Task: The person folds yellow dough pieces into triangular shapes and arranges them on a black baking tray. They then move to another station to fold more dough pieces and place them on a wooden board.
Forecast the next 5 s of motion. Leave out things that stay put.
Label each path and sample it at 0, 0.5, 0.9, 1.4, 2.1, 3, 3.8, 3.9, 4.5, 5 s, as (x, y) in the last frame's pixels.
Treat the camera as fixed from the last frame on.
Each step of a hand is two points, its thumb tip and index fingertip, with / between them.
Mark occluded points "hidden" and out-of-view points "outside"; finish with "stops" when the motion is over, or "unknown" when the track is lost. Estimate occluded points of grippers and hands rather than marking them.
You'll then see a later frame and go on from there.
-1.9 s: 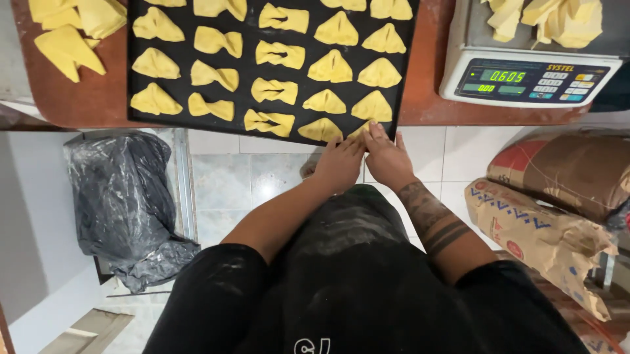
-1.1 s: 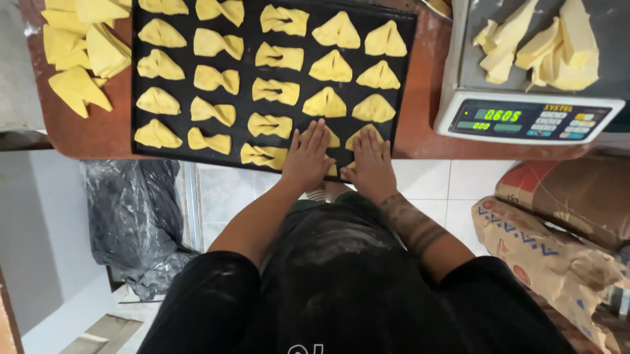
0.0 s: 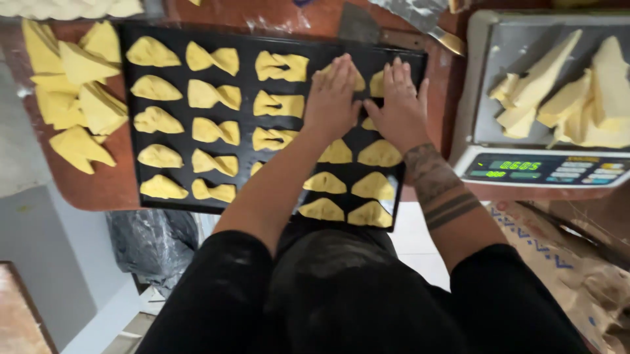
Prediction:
left hand: (359, 104)/(351, 66) (287, 175)/(293, 163) (168, 135)/(142, 113) (132, 76)/(114, 41) (155, 189)/(145, 156) (189, 148)/(190, 150) (214, 133)/(209, 107) (218, 135)/(211, 108) (210, 97)/(206, 82) (195, 113)/(193, 111)
right hand: (364, 107)/(388, 68) (376, 167)/(373, 166) (359, 201)/(360, 193) (299, 242)/(306, 232) (314, 254)/(318, 256) (327, 262)/(330, 259) (325, 269)/(328, 265) (327, 272)/(328, 269) (319, 280)/(323, 277) (317, 276)/(321, 274)

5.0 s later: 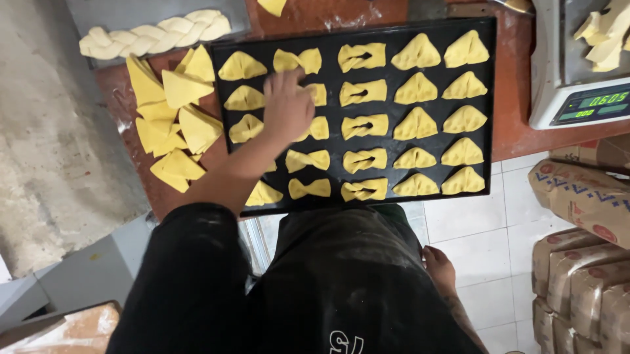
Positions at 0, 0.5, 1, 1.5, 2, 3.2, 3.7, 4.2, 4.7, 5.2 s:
black baking tray of shaped pastries: (362, 122) (362, 122) (362, 122) (362, 122) (362, 122) (394, 196) (327, 270) (219, 336) outside outside
left hand: (313, 102)/(309, 102) (316, 184)/(319, 165) (316, 211)/(318, 194) (327, 192)/(325, 186) (273, 210)/(254, 209) (270, 300)/(289, 291) outside outside outside outside
right hand: (426, 250)/(425, 250) (421, 234)/(425, 233) (429, 235)/(431, 233) (473, 223)/(473, 220) (512, 181)/(490, 186) unknown

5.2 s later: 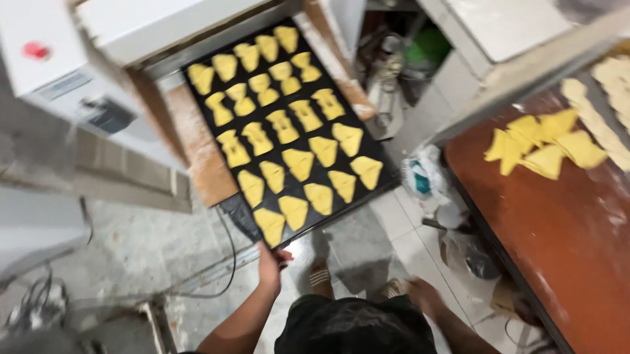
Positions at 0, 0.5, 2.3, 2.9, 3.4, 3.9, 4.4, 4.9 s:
black baking tray of shaped pastries: (283, 128) (263, 129) stops
left hand: (258, 244)/(286, 252) (353, 265)/(347, 269) unknown
right hand: (405, 294)/(402, 281) outside outside unknown

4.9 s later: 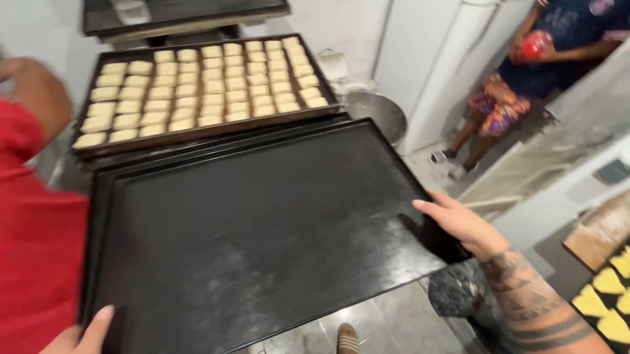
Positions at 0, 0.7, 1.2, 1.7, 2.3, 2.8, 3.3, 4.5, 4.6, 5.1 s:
empty black baking tray: (266, 236) (312, 269) (434, 345) outside outside outside outside outside outside outside
left hand: (111, 308)/(104, 348) outside outside outside outside outside outside outside outside outside
right hand: (417, 202)/(422, 192) (482, 290)/(489, 268) outside outside outside outside outside outside outside outside

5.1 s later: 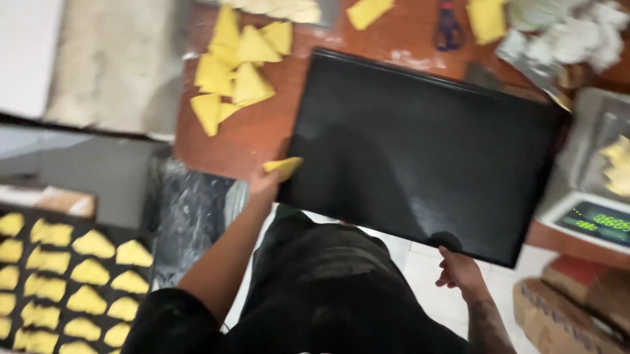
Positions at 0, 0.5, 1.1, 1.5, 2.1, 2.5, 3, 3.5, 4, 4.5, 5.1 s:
yellow dough triangle: (283, 167) (267, 172) (233, 174) (254, 167) (270, 155) (261, 150) (246, 170) (241, 146) (243, 137) stops
left hand: (284, 173)/(283, 164) (255, 158)/(263, 156) (220, 154)/(222, 151) (240, 163)/(247, 150) (257, 134)/(263, 133) (246, 129)/(254, 129) (228, 154)/(234, 156) (217, 134)/(221, 131) (225, 130)/(227, 128) (232, 147)/(225, 125) (230, 148)/(227, 129)
right hand: (441, 247)/(438, 265) (269, 177)/(271, 175) (232, 181)/(239, 179) (247, 169)/(251, 162) (283, 150)/(283, 153) (270, 153)/(274, 151) (258, 167)/(260, 161) (254, 133)/(255, 128) (257, 121)/(258, 120) (255, 137)/(262, 123) (251, 137)/(261, 123)

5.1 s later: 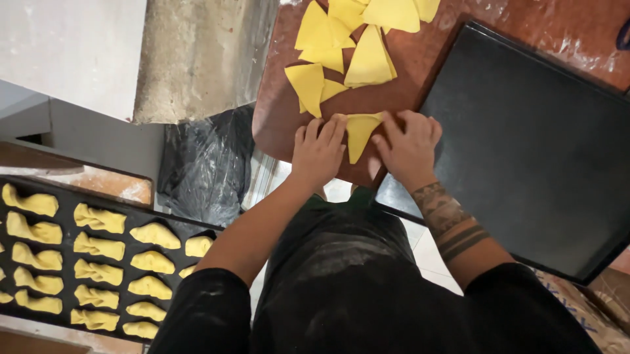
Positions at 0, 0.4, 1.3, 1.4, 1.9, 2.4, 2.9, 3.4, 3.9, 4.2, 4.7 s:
yellow dough triangle: (359, 131) (356, 129) (365, 152) (360, 150) (345, 164) (341, 148) (340, 151) (334, 181) (350, 136) (344, 151) (336, 165)
left hand: (343, 145)/(342, 120) (347, 156)/(335, 146) (351, 175)/(353, 177) (345, 181)/(350, 181) (325, 207)/(328, 203) (331, 186)/(337, 190) (332, 188)/(337, 191) (329, 194)/(336, 196) (335, 180)/(341, 183) (332, 181)/(341, 193) (326, 189)/(334, 191)
right hand: (374, 135)/(387, 116) (380, 117)/(381, 110) (356, 121)/(371, 126) (356, 112)/(373, 117) (335, 129)/(354, 131) (347, 98)/(362, 93) (341, 83)/(366, 62) (321, 132)/(347, 87) (352, 115)/(360, 111) (347, 78)/(369, 56) (322, 111)/(354, 76)

